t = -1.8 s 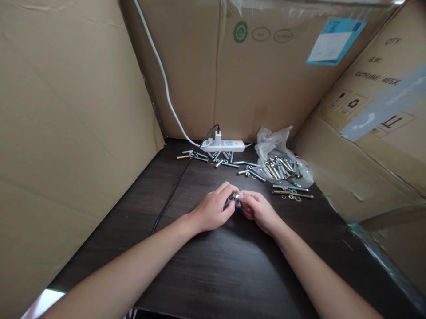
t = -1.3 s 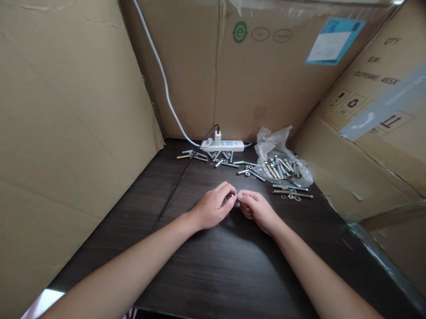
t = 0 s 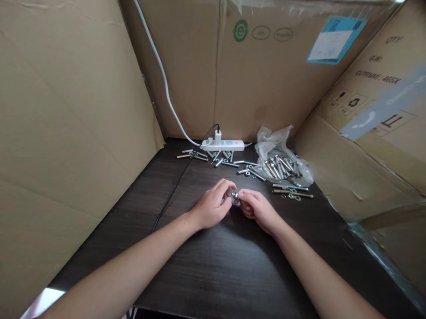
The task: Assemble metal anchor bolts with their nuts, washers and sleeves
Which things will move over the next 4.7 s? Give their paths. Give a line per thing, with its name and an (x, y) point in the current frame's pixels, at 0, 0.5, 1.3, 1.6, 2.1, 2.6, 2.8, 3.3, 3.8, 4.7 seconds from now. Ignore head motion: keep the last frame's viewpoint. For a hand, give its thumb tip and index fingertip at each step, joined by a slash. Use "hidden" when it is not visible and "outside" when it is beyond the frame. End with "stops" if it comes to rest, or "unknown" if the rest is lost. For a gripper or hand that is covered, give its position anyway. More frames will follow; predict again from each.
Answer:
silver anchor bolt with nut: (237, 196) (237, 196) (240, 199) (233, 191) (233, 186) (293, 155) (291, 154) hidden hidden hidden
gold anchor bolt with sleeve: (292, 192) (292, 192) (292, 192) (292, 192) (292, 192) (292, 192) (292, 192) (292, 192) (292, 192) (271, 190)
left hand: (230, 198)/(237, 193) (231, 198)/(237, 195) (234, 201)/(235, 198) (227, 192)/(227, 191) (226, 186)/(226, 187) (225, 193)/(228, 193) stops
right hand: (238, 194)/(242, 204) (237, 194)/(241, 204) (240, 194)/(244, 203) (239, 193)/(239, 199) (241, 188)/(245, 202) (299, 158)/(296, 168) (294, 160)/(295, 165) (304, 178)/(301, 177) (307, 196)/(301, 194) (290, 190)/(285, 189)

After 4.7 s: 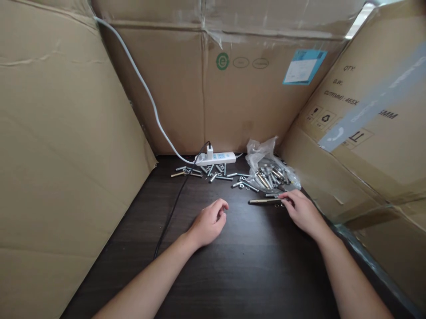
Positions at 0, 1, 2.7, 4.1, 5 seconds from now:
gold anchor bolt with sleeve: (266, 201) (245, 202) (212, 210) (215, 213) (216, 213)
left hand: (224, 214)/(228, 213) (227, 217)/(228, 203) (223, 208)/(212, 222) (227, 211)/(213, 225) (227, 211)/(213, 225)
right hand: (283, 200)/(279, 199) (257, 204)/(255, 203) (292, 207)/(288, 203) (285, 208)/(289, 210) (285, 210)/(292, 211)

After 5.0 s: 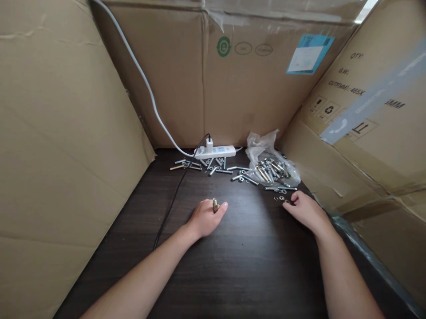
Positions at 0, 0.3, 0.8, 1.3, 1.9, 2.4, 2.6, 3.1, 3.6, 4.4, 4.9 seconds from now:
gold anchor bolt with sleeve: (215, 206) (215, 206) (216, 206) (217, 207) (217, 207) (228, 218) (229, 221) (229, 221) (225, 217) stops
flat washer: (288, 200) (288, 200) (288, 200) (288, 200) (286, 203) (241, 208) (236, 215) (233, 218) (227, 213) stops
left hand: (226, 203)/(212, 217) (227, 203)/(212, 217) (227, 204)/(212, 217) (228, 204)/(213, 217) (227, 204)/(213, 217) (235, 217)/(220, 231) (234, 221)/(221, 232) (233, 221)/(221, 232) (235, 218)/(218, 227) stops
right hand: (284, 203)/(290, 204) (284, 203)/(289, 203) (283, 203)/(289, 205) (283, 203)/(288, 205) (285, 206)/(292, 210) (246, 210)/(245, 214) (241, 214)/(241, 223) (252, 204)/(250, 210) (279, 201)/(278, 198) (272, 200)/(271, 196) (272, 202)/(273, 201)

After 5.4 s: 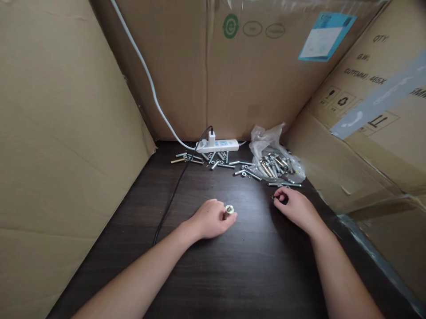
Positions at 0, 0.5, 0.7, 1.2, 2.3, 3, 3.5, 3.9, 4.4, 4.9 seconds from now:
gold anchor bolt with sleeve: (228, 213) (227, 213) (228, 213) (228, 213) (228, 214) (229, 216) (229, 216) (229, 214) (229, 212) (224, 202)
flat washer: (230, 209) (229, 209) (230, 209) (230, 210) (231, 210) (233, 213) (233, 212) (232, 211) (232, 208) (229, 198)
thin spring washer: (274, 197) (272, 199) (272, 196) (272, 195) (235, 206) (234, 210) (233, 212) (232, 211) (228, 213) (224, 200)
hex nut: (282, 197) (282, 197) (282, 197) (282, 197) (282, 197) (282, 197) (282, 197) (282, 197) (283, 197) (220, 203)
left hand: (237, 214)/(218, 221) (237, 214)/(218, 221) (237, 215)/(218, 221) (237, 214)/(218, 222) (236, 215)/(221, 225) (235, 217)/(222, 227) (234, 216)/(222, 226) (236, 214)/(219, 223) (235, 212)/(220, 223) (227, 202)/(219, 211)
right hand: (277, 201)/(275, 198) (275, 201)/(275, 200) (275, 200)/(273, 195) (276, 198)/(272, 195) (247, 209)/(239, 204) (242, 216)/(230, 205) (242, 215)/(232, 204) (287, 195)/(291, 195) (281, 197)/(282, 194) (232, 200)/(229, 194)

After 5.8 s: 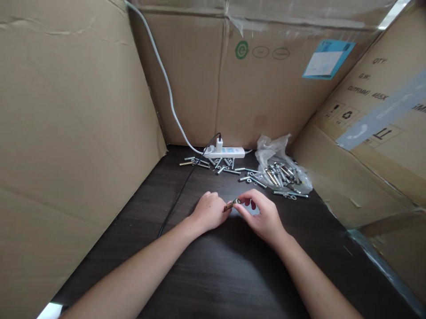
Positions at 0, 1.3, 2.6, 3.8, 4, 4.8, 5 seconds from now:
hex nut: (238, 201) (239, 202) (241, 199) (239, 206) (238, 208) (238, 209) (241, 213)
right hand: (237, 205)/(239, 203) (241, 209)/(234, 198) (242, 204)/(240, 198) (240, 209)/(240, 204) (240, 210)/(238, 207) (240, 209)/(237, 203) (237, 211)/(245, 210)

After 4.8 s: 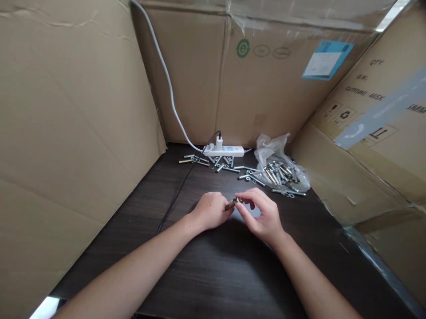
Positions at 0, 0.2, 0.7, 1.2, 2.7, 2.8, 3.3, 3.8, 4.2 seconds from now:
right hand: (239, 205)/(236, 199) (236, 207)/(244, 206) (244, 208)/(235, 199) (243, 209)/(237, 198) (243, 210)/(236, 203) (241, 209)/(237, 205) (244, 210)/(235, 201) (242, 208)/(240, 205) (245, 207)/(236, 199)

